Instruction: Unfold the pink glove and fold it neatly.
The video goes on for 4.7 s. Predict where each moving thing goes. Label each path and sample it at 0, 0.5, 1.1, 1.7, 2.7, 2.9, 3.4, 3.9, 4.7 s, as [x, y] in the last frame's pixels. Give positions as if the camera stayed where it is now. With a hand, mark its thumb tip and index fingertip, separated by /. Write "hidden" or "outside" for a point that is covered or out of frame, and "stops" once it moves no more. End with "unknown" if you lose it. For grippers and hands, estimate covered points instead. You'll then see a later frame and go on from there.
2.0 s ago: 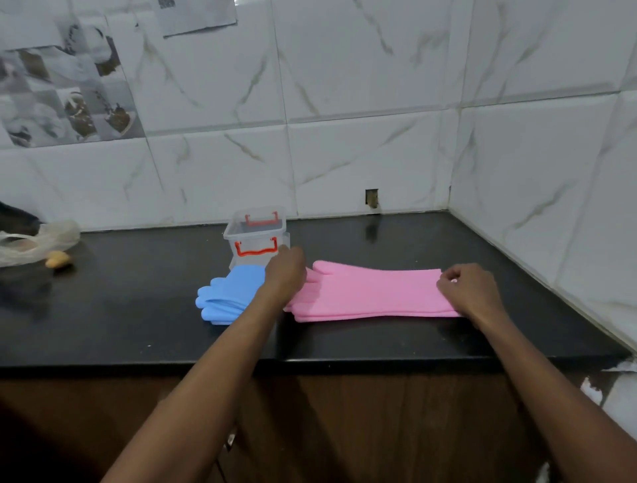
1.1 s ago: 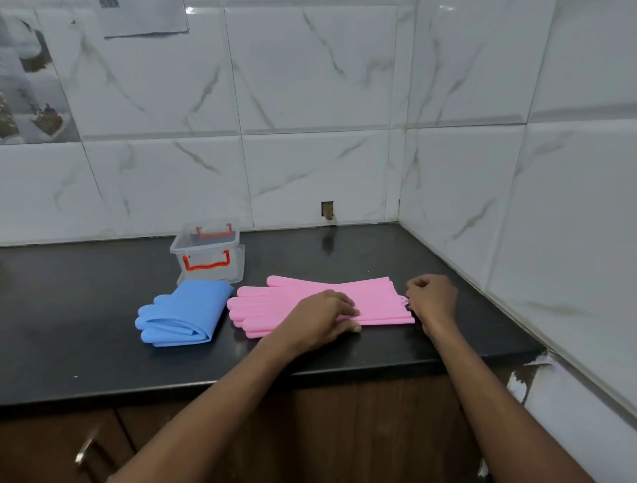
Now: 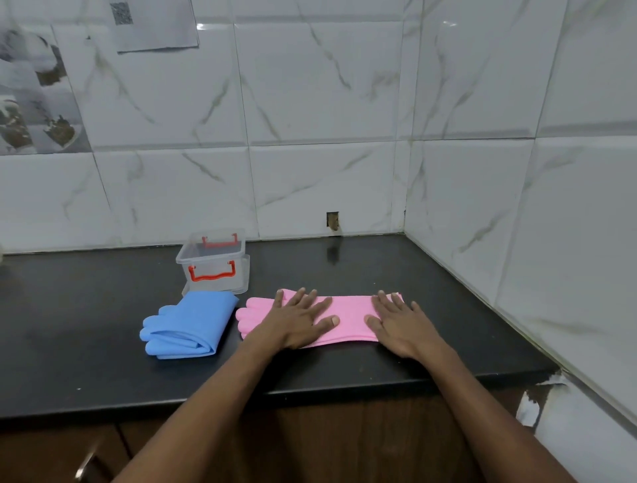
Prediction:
pink rubber gloves: [333, 317] [337, 315] [318, 317] [319, 320] [313, 317] [314, 320] [306, 316] [290, 318] [283, 317]
left hand: [335, 318]/[330, 296] [339, 319]/[351, 309] [374, 348]/[388, 330] [345, 310]/[339, 309] [325, 294]/[329, 299] [340, 295]/[347, 281] [334, 307]/[337, 293] [302, 257]/[318, 298] [280, 282]/[265, 302]
right hand: [369, 314]/[375, 294] [387, 314]/[407, 307] [390, 298]/[399, 292] [389, 302]/[376, 300] [366, 338]/[360, 315] [363, 344]/[358, 320] [336, 312]/[370, 317] [311, 313]/[304, 296] [294, 326]/[292, 310]

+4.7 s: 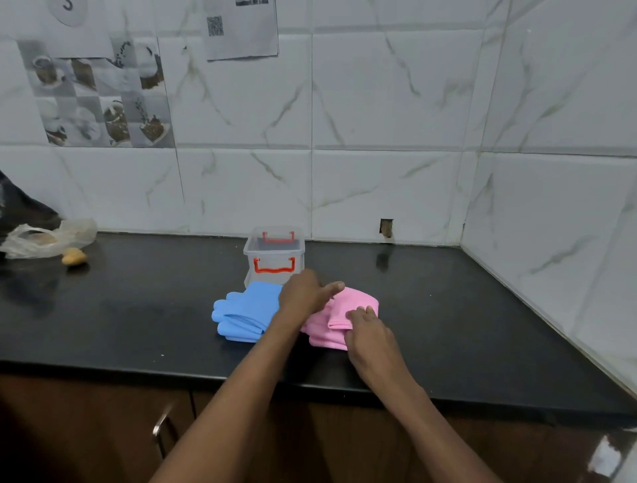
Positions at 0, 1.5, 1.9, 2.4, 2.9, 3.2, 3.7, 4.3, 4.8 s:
pink rubber gloves: [340, 318] [345, 320] [339, 307] [338, 295] [257, 285] [259, 291] [263, 296] stops
left hand: [340, 283]/[322, 301] [318, 321]/[331, 295] [326, 315]/[319, 281] [335, 299]/[326, 295] [255, 288]/[246, 290] [258, 289]/[239, 287] [252, 295]/[225, 295] [229, 265]/[244, 256] [271, 294]/[276, 277]
right hand: [352, 328]/[350, 312] [369, 305]/[370, 294] [330, 305]/[347, 299] [335, 299]/[342, 282] [312, 307]/[322, 301] [325, 317]/[329, 309] [327, 318]/[330, 308] [327, 320]/[325, 312] [329, 319]/[324, 313]

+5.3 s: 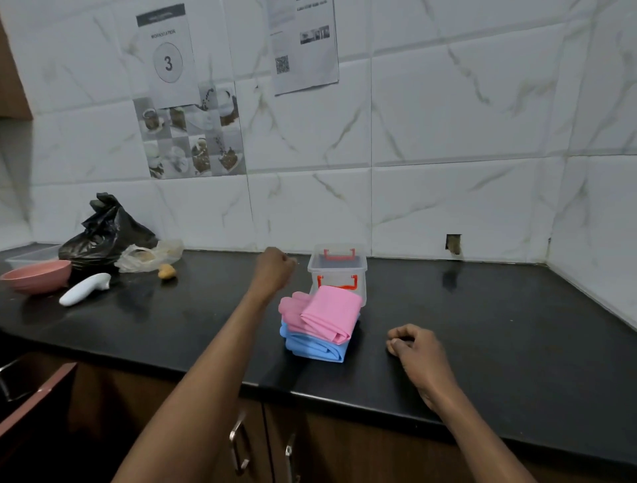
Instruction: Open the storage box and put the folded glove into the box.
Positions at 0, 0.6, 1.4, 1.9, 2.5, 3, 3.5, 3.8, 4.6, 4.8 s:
clear storage box with red latches: [338, 270] [349, 267] [384, 244] [450, 322] [456, 324] [456, 330] stops
left hand: [291, 262]/[290, 272] [311, 263]/[312, 258] [339, 245]/[340, 246] [387, 287]/[398, 292] [406, 281]/[412, 283] [372, 259]/[369, 259] [336, 302]/[307, 304] [331, 284]/[317, 285] [299, 298]/[296, 301] [297, 297]/[294, 301]
right hand: [393, 343]/[387, 337] [395, 342]/[387, 340] [419, 322]/[413, 319] [514, 303]/[512, 306] [518, 314]/[513, 324] [533, 299]/[523, 315] [403, 350]/[395, 347] [358, 355]/[350, 348] [321, 309]/[338, 314] [314, 316]/[338, 313]

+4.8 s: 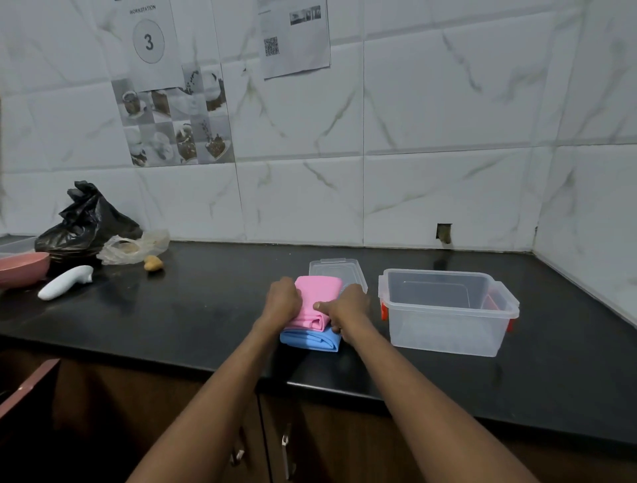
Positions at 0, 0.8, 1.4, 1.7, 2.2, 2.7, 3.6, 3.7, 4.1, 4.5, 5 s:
pink rubber gloves: [313, 302] [358, 240] [476, 234] [493, 239] [475, 253] [460, 309] [450, 332] [451, 331] [453, 330] [437, 329] [450, 338]
left hand: [292, 288]/[289, 292] [314, 215]/[333, 226] [449, 262]/[431, 243] [439, 254]/[431, 241] [426, 239]/[425, 236] [418, 300]/[405, 299] [417, 310]/[416, 307] [421, 306]/[418, 305] [419, 317]/[420, 311] [409, 330]/[414, 313] [308, 279]/[306, 285]
right hand: [309, 307]/[333, 304] [358, 252]/[365, 232] [441, 238]/[448, 235] [465, 248]/[468, 237] [476, 248]/[476, 235] [467, 298]/[466, 302] [463, 319]/[436, 303] [460, 322]/[442, 309] [457, 309]/[448, 305] [443, 337]/[436, 320] [428, 272]/[420, 274]

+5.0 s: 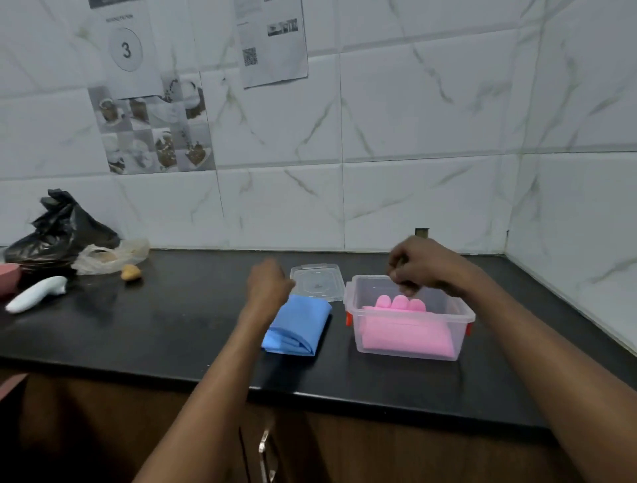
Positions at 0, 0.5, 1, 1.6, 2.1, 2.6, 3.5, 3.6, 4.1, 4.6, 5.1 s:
blue rubber gloves: [297, 326] [292, 318] [283, 284] [392, 238] [406, 274] [409, 312] [407, 318] stops
left hand: [286, 284]/[283, 290] [267, 319]/[271, 312] [247, 294]/[224, 277] [375, 238]/[371, 218] [386, 273]/[386, 267] [376, 289]/[378, 301] [387, 313]/[396, 292] [384, 314]/[396, 295] [375, 288]/[386, 286] [334, 275]/[350, 271] [321, 303]/[326, 296]
right hand: [400, 274]/[392, 277] [302, 321]/[333, 312] [295, 290]/[303, 267] [395, 231]/[405, 210] [419, 276]/[428, 269] [417, 293]/[422, 286] [439, 312]/[416, 297] [439, 312]/[413, 295] [436, 302]/[416, 294] [414, 276]/[413, 275] [471, 314]/[463, 319]

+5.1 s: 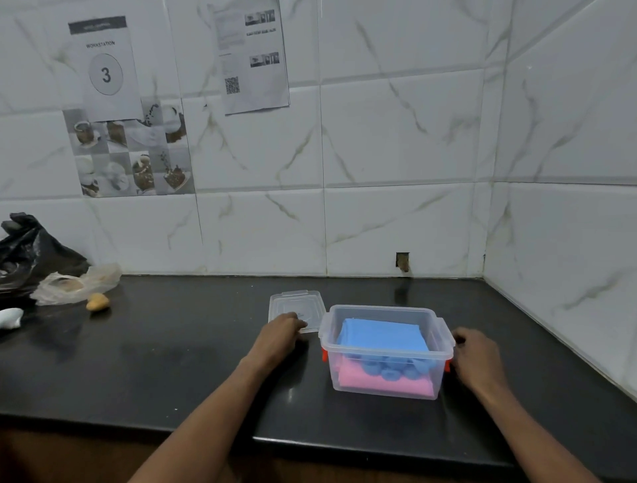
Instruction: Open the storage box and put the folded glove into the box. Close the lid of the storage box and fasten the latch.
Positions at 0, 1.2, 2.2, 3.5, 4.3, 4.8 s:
clear plastic lid: [297, 311] [405, 322] [399, 344] [387, 329] stops
left hand: [300, 333]/[306, 326] [335, 281]/[321, 294] [332, 310]/[337, 299] [412, 325]/[381, 294] [412, 324]/[382, 294] [324, 311]/[324, 336]
right hand: [452, 343]/[444, 349] [438, 291]/[451, 309] [435, 319]/[431, 310] [424, 314]/[431, 327] [425, 319]/[430, 316] [425, 310]/[412, 306]

